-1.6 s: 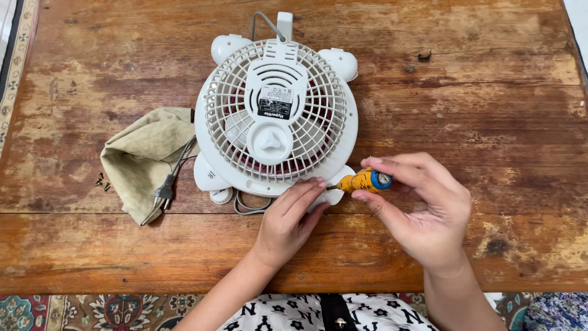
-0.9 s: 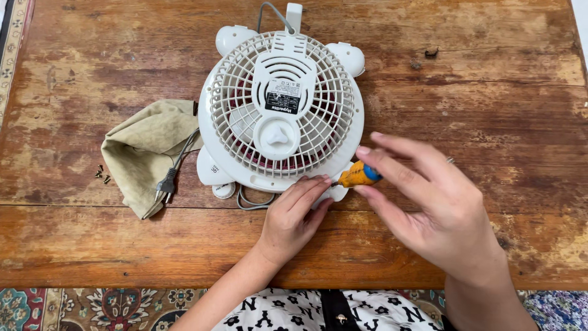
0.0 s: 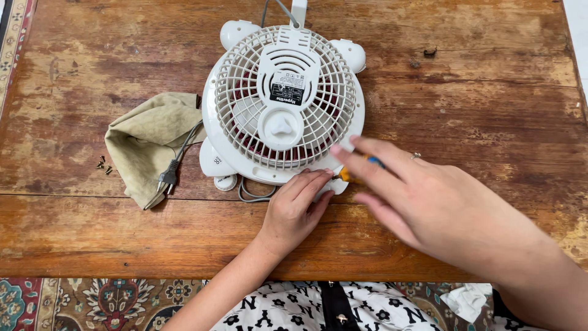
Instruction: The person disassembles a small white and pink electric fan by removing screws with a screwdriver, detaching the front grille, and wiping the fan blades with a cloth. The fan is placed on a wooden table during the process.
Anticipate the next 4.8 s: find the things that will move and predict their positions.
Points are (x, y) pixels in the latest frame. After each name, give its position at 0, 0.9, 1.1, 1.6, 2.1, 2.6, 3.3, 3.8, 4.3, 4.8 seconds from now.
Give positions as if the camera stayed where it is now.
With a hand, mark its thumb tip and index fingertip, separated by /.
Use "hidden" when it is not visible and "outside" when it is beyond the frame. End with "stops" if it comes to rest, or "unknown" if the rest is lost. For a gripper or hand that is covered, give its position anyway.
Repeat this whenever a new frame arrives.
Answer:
yellow screwdriver with blue cap: (350, 172) (362, 170) (355, 175) (374, 164) (347, 178) (342, 173) (351, 175) (359, 169) (366, 161) (354, 155)
right hand: (370, 204)/(343, 157) (370, 194)/(382, 160) (363, 196)/(340, 162) (388, 181)/(415, 165) (375, 200)/(349, 179) (329, 199)/(326, 153) (350, 196)/(333, 155) (354, 179)/(362, 155) (371, 180)/(403, 160) (350, 176)/(365, 129)

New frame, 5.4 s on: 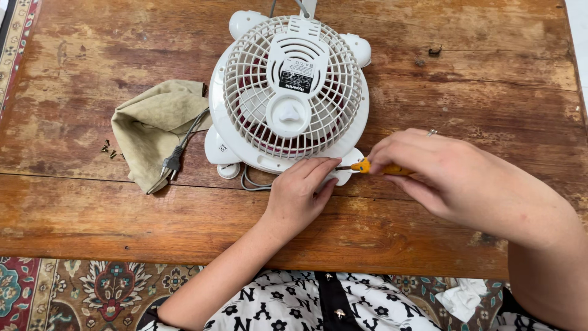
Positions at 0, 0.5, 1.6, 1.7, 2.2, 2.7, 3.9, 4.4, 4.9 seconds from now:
yellow screwdriver with blue cap: (377, 167) (454, 145) (417, 176) (420, 167) (301, 169) (289, 194) (319, 163) (256, 246) (304, 148)
left hand: (333, 180)/(337, 160) (334, 182)/(338, 163) (226, 95)/(231, 99) (231, 108)/(231, 110) (250, 146)/(237, 139) (251, 148)/(240, 138) stops
right hand: (398, 185)/(381, 165) (474, 117)/(482, 94) (376, 142)/(379, 145) (402, 121)/(395, 128) (340, 128)/(323, 156) (301, 177)/(297, 192) (327, 158)/(345, 139) (268, 293)/(228, 301) (308, 143)/(319, 116)

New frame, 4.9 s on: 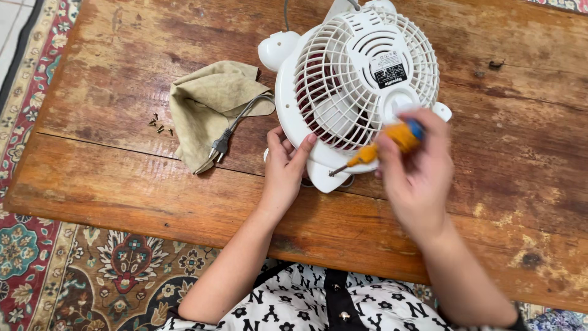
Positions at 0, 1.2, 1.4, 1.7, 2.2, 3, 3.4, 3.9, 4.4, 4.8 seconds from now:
yellow screwdriver with blue cap: (379, 148) (364, 168) (353, 158) (351, 173) (341, 170) (360, 175) (354, 175) (355, 185) (352, 176) (351, 182)
right hand: (384, 144)/(402, 118) (359, 183)/(372, 153) (349, 172)/(349, 143) (353, 176)/(343, 175) (381, 145)/(380, 180) (388, 151)/(368, 169) (426, 131)/(393, 175) (412, 184)/(373, 195) (430, 166)/(384, 181) (404, 182)/(375, 188)

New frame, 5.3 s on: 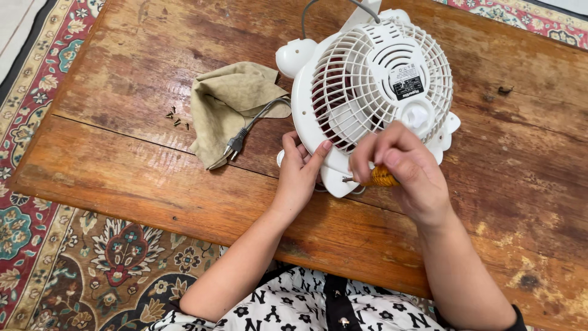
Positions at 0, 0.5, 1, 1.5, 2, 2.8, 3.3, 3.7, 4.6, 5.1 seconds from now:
yellow screwdriver with blue cap: (377, 177) (380, 174) (367, 179) (385, 181) (378, 183) (385, 182) (389, 182) (387, 184) (379, 180) (377, 171)
left hand: (325, 141)/(309, 132) (327, 142)/(310, 131) (328, 154)/(310, 141) (355, 187)/(365, 166) (356, 187)/(369, 168) (358, 190)/(367, 173) (361, 191)/(322, 120) stops
right hand: (397, 156)/(385, 165) (457, 136)/(412, 178) (422, 163)/(399, 189) (403, 151)/(413, 195) (439, 149)/(404, 187) (399, 171)/(403, 210) (392, 177)/(403, 174) (379, 200)/(412, 182) (387, 207)/(412, 185) (379, 181)/(421, 186)

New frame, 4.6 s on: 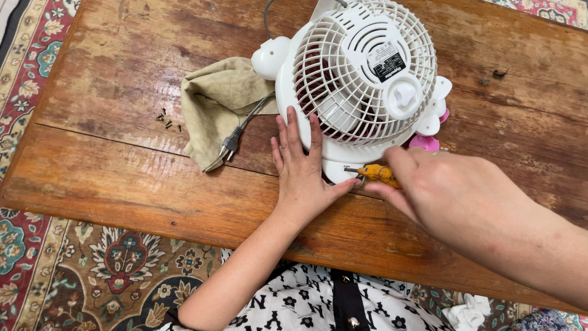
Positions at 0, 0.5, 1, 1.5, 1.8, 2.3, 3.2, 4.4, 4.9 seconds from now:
yellow screwdriver with blue cap: (377, 173) (374, 163) (366, 177) (360, 172) (358, 167) (362, 169) (370, 165) (362, 164) (355, 163)
right hand: (386, 200)/(410, 175) (376, 173)/(420, 176) (411, 201)/(391, 181) (406, 196)/(379, 182) (394, 188)/(381, 163) (390, 191)/(385, 170) (366, 183)/(387, 151) (369, 172)/(396, 176) (387, 187)/(367, 171)

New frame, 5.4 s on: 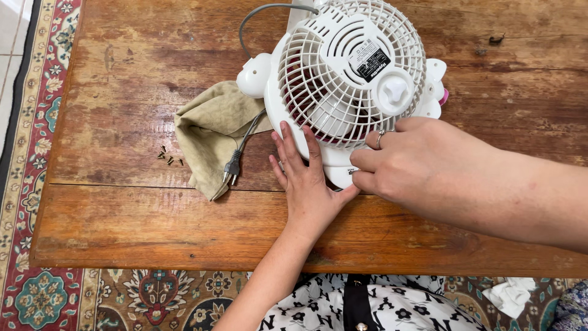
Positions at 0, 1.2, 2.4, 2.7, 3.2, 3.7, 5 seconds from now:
yellow screwdriver with blue cap: (354, 171) hidden (374, 160) (367, 166) (371, 164) stops
right hand: (393, 183)/(376, 171) (397, 199)/(355, 168) (386, 182)/(385, 138) (428, 174)/(375, 158) (393, 193)/(354, 165) (390, 187)/(382, 153) (401, 179)/(395, 156)

